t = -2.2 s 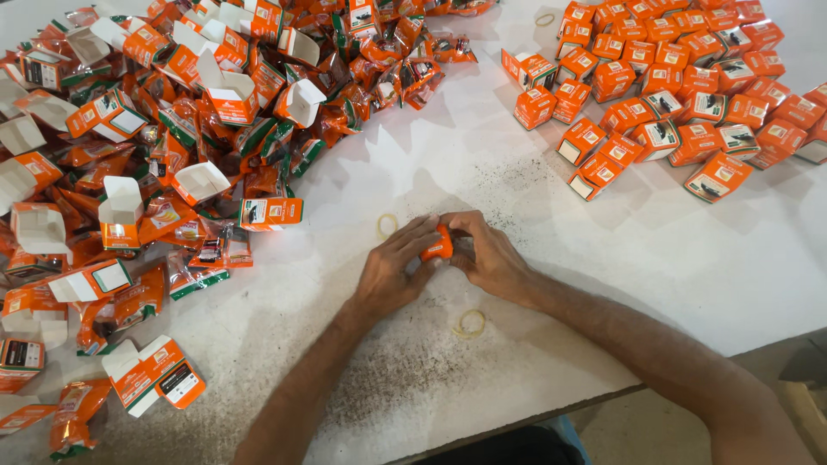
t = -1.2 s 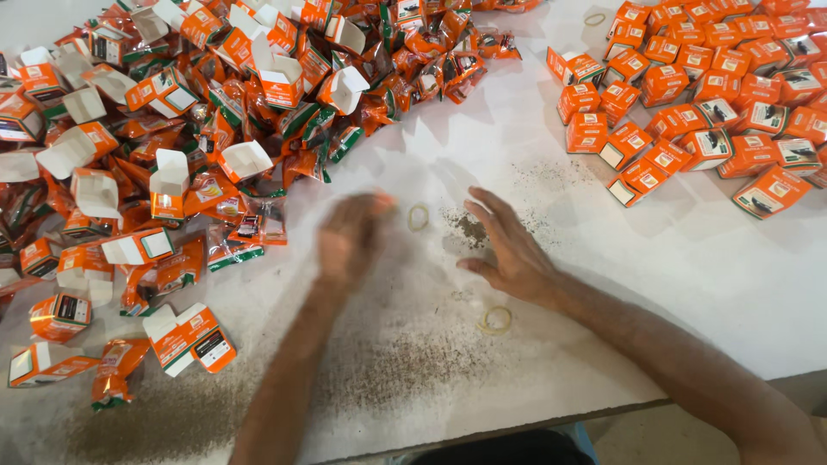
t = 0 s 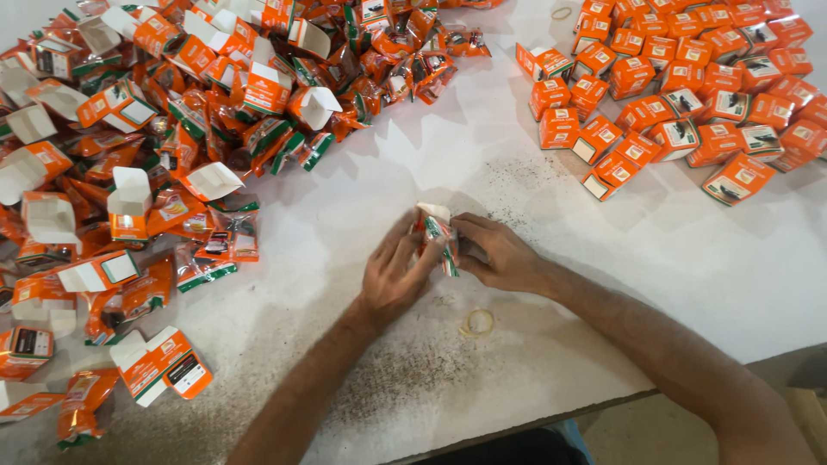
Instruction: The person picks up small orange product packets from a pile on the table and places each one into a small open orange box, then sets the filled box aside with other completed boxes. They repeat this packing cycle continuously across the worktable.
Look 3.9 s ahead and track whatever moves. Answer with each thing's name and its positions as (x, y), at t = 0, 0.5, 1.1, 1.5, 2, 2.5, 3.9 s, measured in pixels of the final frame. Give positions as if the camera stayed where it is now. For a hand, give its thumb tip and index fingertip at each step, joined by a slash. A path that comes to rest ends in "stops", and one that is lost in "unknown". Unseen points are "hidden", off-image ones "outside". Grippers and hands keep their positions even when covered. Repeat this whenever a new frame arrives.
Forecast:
small orange box: (435, 230) (435, 238) (434, 242) (442, 244) (443, 246) (523, 151) (554, 146)
small orange box: (211, 182) (211, 182) (211, 182) (211, 182) (211, 182) (211, 182) (436, 230)
orange and green packet: (230, 240) (230, 240) (230, 240) (230, 240) (230, 240) hidden (444, 244)
left hand: (434, 256)/(436, 235) (432, 239)/(418, 217) (413, 236)/(429, 231) (432, 246)/(435, 224) (435, 263)/(433, 255) (252, 196)/(217, 166) (439, 262)/(440, 234)
right hand: (457, 264)/(448, 227) (451, 266)/(447, 215) (457, 264)/(438, 229) (450, 262)/(452, 232) (450, 261)/(447, 230) (483, 202)/(511, 156) (452, 264)/(447, 227)

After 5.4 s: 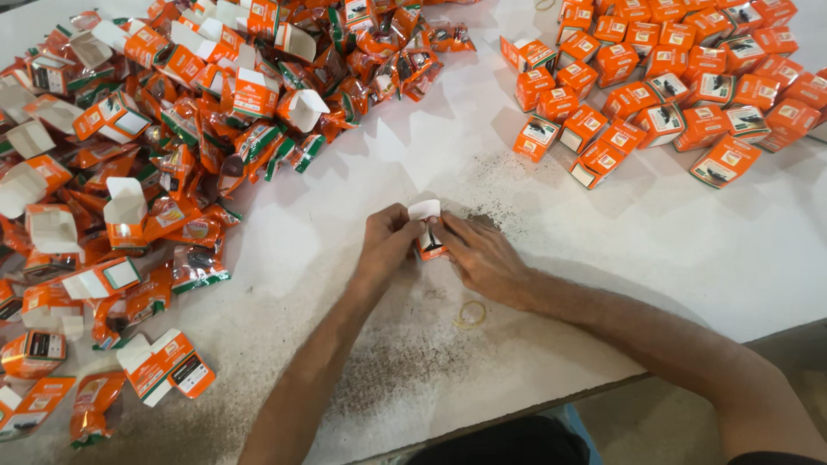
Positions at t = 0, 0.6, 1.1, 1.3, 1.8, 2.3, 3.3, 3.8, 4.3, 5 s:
small orange box: (429, 236) (436, 235) (432, 236) (497, 143) (503, 107) stops
small orange box: (301, 110) (301, 110) (301, 110) (301, 110) (454, 210) (440, 219) (429, 234) stops
orange and green packet: hidden hidden hidden hidden hidden (393, 197) (432, 236) (428, 237) (426, 239) hidden
left hand: (422, 223)/(423, 225) (433, 247)/(432, 236) (429, 265)/(429, 243) (353, 163)/(340, 135) (428, 179)/(432, 169) (379, 198)/(385, 177) (425, 232)/(401, 206) (429, 242)/(420, 232) (413, 231)/(420, 230) (430, 255)/(429, 234)
right hand: (451, 257)/(435, 226) (446, 252)/(449, 223) (445, 250)/(426, 226) (465, 197)/(483, 150) (451, 232)/(460, 180) (452, 243)/(445, 204) (442, 267)/(431, 222) (442, 267)/(434, 218) (441, 265)/(435, 231) (442, 259)/(452, 224)

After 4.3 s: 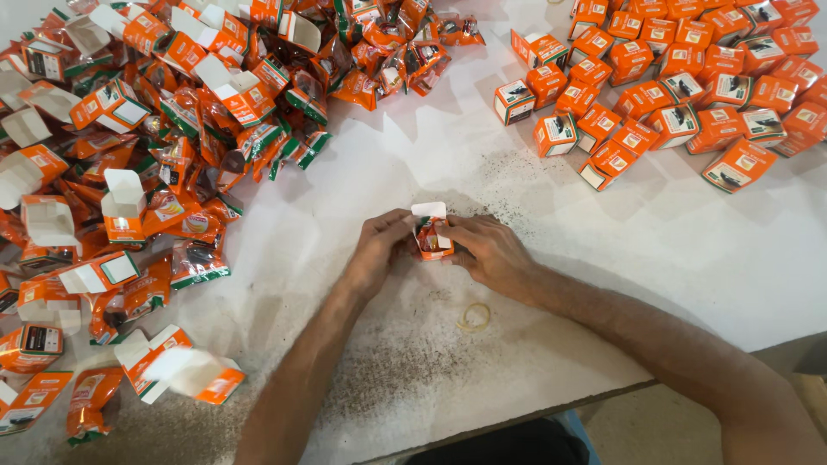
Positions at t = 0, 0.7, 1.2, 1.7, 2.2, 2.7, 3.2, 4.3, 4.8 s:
small orange box: (433, 236) (436, 237) (438, 236) (538, 154) stops
small orange box: (200, 376) (200, 376) (200, 376) (289, 297) (428, 241) (431, 238) (431, 232) (426, 236) (408, 253)
orange and green packet: (306, 147) (306, 147) (306, 147) (306, 147) (307, 139) (393, 232) (427, 230) (436, 243) (412, 258)
left hand: (417, 228)/(424, 227) (434, 252)/(434, 232) (409, 282)/(411, 245) (318, 319)/(309, 292) (334, 150)/(314, 119) (393, 231)/(390, 207) (439, 261)/(436, 237) (437, 254)/(418, 236) (397, 240)/(408, 231)
right hand: (445, 263)/(440, 228) (446, 257)/(457, 221) (457, 248)/(445, 223) (431, 290)/(423, 229) (444, 268)/(438, 219) (440, 266)/(439, 221) (440, 268)/(435, 228) (442, 270)/(442, 220) (445, 268)/(424, 234)

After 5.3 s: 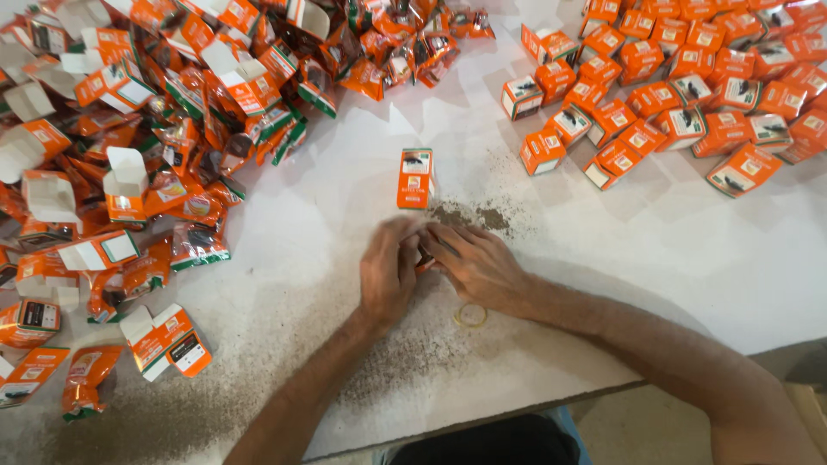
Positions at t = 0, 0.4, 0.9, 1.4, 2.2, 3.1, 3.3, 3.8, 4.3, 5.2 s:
small orange box: (421, 253) (432, 246) (425, 249) (514, 145) (507, 138) stops
small orange box: (415, 178) (415, 178) (415, 178) (446, 186) (451, 201) (440, 214) (431, 222) (437, 223) (443, 230) (443, 229)
orange and green packet: (363, 79) (363, 79) (363, 79) (363, 79) (368, 149) (442, 220) (428, 223) (435, 224) hidden hidden
left hand: (413, 240)/(412, 221) (428, 259)/(423, 245) (423, 277)/(427, 257) (440, 191)/(436, 167) (363, 159)/(370, 135) (442, 217)/(428, 191) (432, 216)/(431, 201) (416, 213)/(428, 214) (437, 246)/(441, 220) (433, 243)/(439, 226)
right hand: (439, 269)/(430, 236) (434, 269)/(443, 227) (434, 272)/(430, 227) (480, 209)/(479, 159) (455, 234)/(456, 192) (445, 254)/(438, 213) (441, 253)/(447, 201) (452, 249)/(439, 212) (448, 243)/(462, 209) (445, 252)/(449, 213)

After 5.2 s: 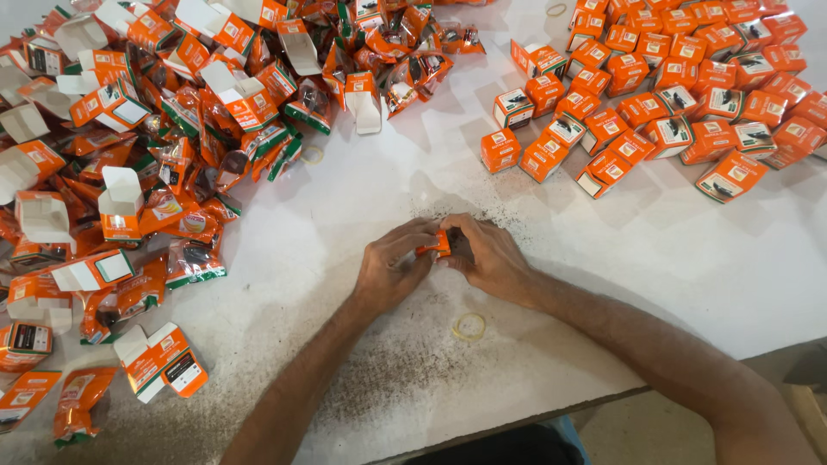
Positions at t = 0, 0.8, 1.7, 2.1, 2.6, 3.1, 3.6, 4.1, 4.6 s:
small orange box: (438, 243) (445, 210) hidden hidden hidden hidden hidden hidden hidden
small orange box: hidden hidden (528, 62) (496, 85) (476, 129) (475, 135) (477, 151) (472, 143) (471, 120)
small orange box: hidden hidden hidden hidden hidden (283, 32) (334, 216) (334, 216) hidden
small orange box: hidden hidden hidden hidden hidden hidden hidden (387, 76) (433, 161)
left hand: (430, 254)/(435, 237) (406, 260)/(403, 231) (410, 258)/(397, 224) (406, 225)/(396, 194) outside (281, 66)/(274, 31) outside (345, 50)/(347, 42) (409, 160)/(400, 116)
right hand: (441, 263)/(444, 225) (442, 224)/(436, 175) (532, 78)/(538, 26) (508, 76)/(492, 75) (461, 141)/(469, 126) (458, 157)/(470, 136) (458, 172)/(470, 148) (452, 163)/(466, 137) (452, 133)/(461, 108)

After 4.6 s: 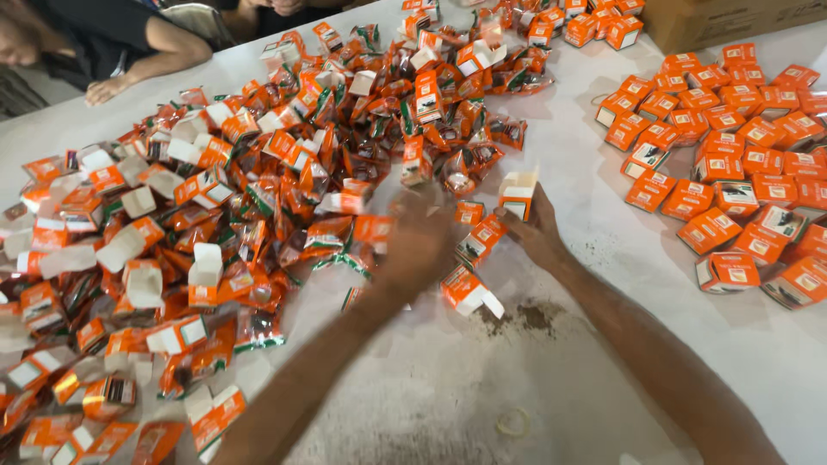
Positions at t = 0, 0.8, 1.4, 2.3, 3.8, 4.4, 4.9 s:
small orange box: (517, 198) (474, 293) (497, 309) (469, 316) (471, 326) (478, 331) (479, 336)
orange and green packet: hidden hidden (413, 203) (475, 326) (471, 328) hidden hidden
small orange box: (481, 240) (403, 268) (405, 272) stops
left hand: (457, 238)/(450, 200) (413, 298)/(411, 288) (430, 227)/(416, 203) (470, 331)/(465, 317) (452, 317)/(465, 318) (461, 322)/(466, 307) (474, 353)/(477, 336)
right hand: (499, 210)/(508, 187) (473, 320)/(470, 280) (500, 339)/(497, 301) (481, 358)/(478, 312) (490, 357)/(479, 328) (487, 357)/(478, 331) (490, 354)/(496, 322)

